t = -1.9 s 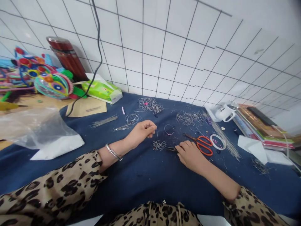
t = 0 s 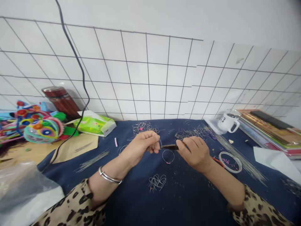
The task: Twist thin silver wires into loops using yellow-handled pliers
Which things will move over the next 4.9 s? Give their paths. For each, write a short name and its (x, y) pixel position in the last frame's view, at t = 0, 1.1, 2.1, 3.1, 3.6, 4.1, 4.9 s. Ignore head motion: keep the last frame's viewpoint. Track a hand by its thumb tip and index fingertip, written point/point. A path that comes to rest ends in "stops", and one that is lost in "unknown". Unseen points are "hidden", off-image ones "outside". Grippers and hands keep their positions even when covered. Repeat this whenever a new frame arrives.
yellow-handled pliers: (174, 148) (173, 148) (172, 151) (173, 153) (174, 151) (173, 149) (169, 151)
left hand: (160, 136)/(158, 143) (162, 140)/(158, 142) (161, 141)/(158, 143) (160, 145)/(157, 147) (160, 142)/(159, 146) (156, 138)/(154, 143) (161, 140)/(158, 145)
right hand: (180, 148)/(177, 143) (181, 148)/(176, 144) (178, 150)/(176, 146) (173, 156)/(177, 155) (174, 155)/(176, 153) (174, 152)/(175, 149) (176, 152)/(173, 147)

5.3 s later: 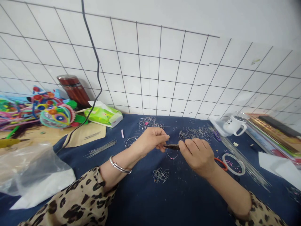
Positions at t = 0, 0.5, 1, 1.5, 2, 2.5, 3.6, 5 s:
yellow-handled pliers: (175, 147) (176, 148) (175, 148) (176, 148) (179, 151) (180, 150) (165, 162) (163, 164)
thin silver wire: (168, 141) (169, 142) (168, 142) (167, 142) (169, 145) (161, 147) (153, 159) (153, 160)
left hand: (170, 136)/(166, 141) (170, 137)/(167, 142) (169, 137)/(167, 141) (168, 137)/(167, 141) (171, 142)/(170, 143) (159, 139)/(158, 145) (153, 153)/(152, 158) (152, 154)/(152, 157)
right hand: (183, 148)/(180, 144) (183, 149)/(180, 144) (181, 150)/(180, 145) (180, 150)/(181, 148) (178, 154)/(182, 154) (182, 152)/(182, 148) (170, 162)/(168, 159) (166, 166)/(168, 163)

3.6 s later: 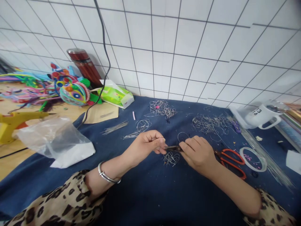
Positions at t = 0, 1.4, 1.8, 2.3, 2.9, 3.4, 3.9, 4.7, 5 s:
yellow-handled pliers: (177, 149) (175, 150) (175, 150) (176, 151) (177, 153) (178, 147) (179, 147) (179, 143) (180, 142)
thin silver wire: (166, 144) (166, 146) (166, 145) (167, 146) (168, 148) (165, 137) (165, 141) (167, 136) hidden
left hand: (166, 139)/(164, 144) (165, 140)/(165, 142) (165, 140)/(165, 143) (166, 143)/(167, 145) (165, 145)/(167, 146) (163, 136)/(163, 138) (163, 139)/(164, 141) (166, 145)/(170, 141) (167, 150)/(166, 151)
right hand: (182, 150)/(181, 146) (179, 153)/(180, 151) (178, 153)/(180, 151) (179, 154)/(182, 154) (176, 156)/(180, 156) (182, 149)/(182, 146) (182, 149)/(182, 145) (181, 146)/(182, 143) (181, 146)/(181, 143)

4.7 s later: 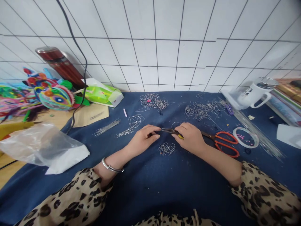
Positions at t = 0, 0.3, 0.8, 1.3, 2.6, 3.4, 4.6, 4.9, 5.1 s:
yellow-handled pliers: (173, 132) (174, 131) (173, 134) (173, 135) (174, 135) (173, 138) (171, 142) stops
thin silver wire: hidden hidden (165, 149) (163, 147) (167, 145) (161, 139) (158, 141) stops
left hand: (159, 136)/(163, 131) (160, 140)/(160, 142) (161, 148)/(163, 150) (160, 147)/(162, 149) (163, 146)/(167, 146) (159, 137)/(158, 141) (156, 138)/(156, 141) stops

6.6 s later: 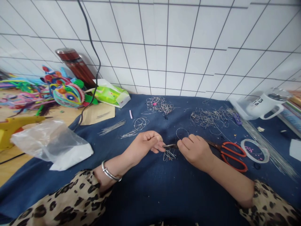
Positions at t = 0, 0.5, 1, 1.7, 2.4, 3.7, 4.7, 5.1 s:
yellow-handled pliers: (175, 146) (176, 148) (176, 147) (170, 149) (170, 151) (171, 150) (173, 150) (179, 142)
left hand: (162, 136)/(163, 143) (163, 143)/(165, 147) (163, 141)/(165, 145) (163, 139)/(162, 142) (163, 142)/(163, 145) (161, 142)/(164, 146) (156, 135)/(160, 137) (159, 137)/(163, 134)
right hand: (182, 145)/(180, 144) (179, 149)/(182, 149) (179, 148)/(182, 147) (178, 150)/(175, 145) (178, 151)/(174, 147) (175, 152)/(177, 154) (175, 151)/(176, 149) (177, 145)/(178, 142)

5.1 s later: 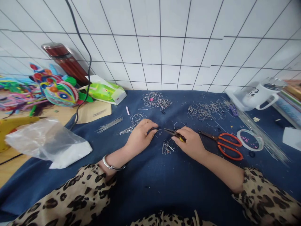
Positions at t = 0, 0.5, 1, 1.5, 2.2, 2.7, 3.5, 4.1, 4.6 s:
yellow-handled pliers: (176, 134) (176, 135) (176, 135) (176, 135) (175, 139) (174, 140) (172, 140) stops
thin silver wire: hidden (167, 143) (166, 141) (165, 141) (161, 139) (161, 140) (161, 139) (161, 140) (160, 137)
left hand: (156, 131)/(161, 128) (165, 142)/(164, 142) (164, 141)/(166, 142) (164, 138)/(164, 141) (159, 134)/(159, 136) (159, 135)/(159, 136) (160, 134)/(160, 137) (160, 136)/(159, 138) (159, 132)/(159, 135)
right hand: (175, 137)/(176, 135) (175, 138)/(175, 136) (174, 138)/(175, 136) (175, 138)/(175, 135) (182, 137)/(179, 135) (181, 138)/(177, 136) (181, 140)/(175, 138) (180, 141)/(174, 139) (179, 139)/(178, 139)

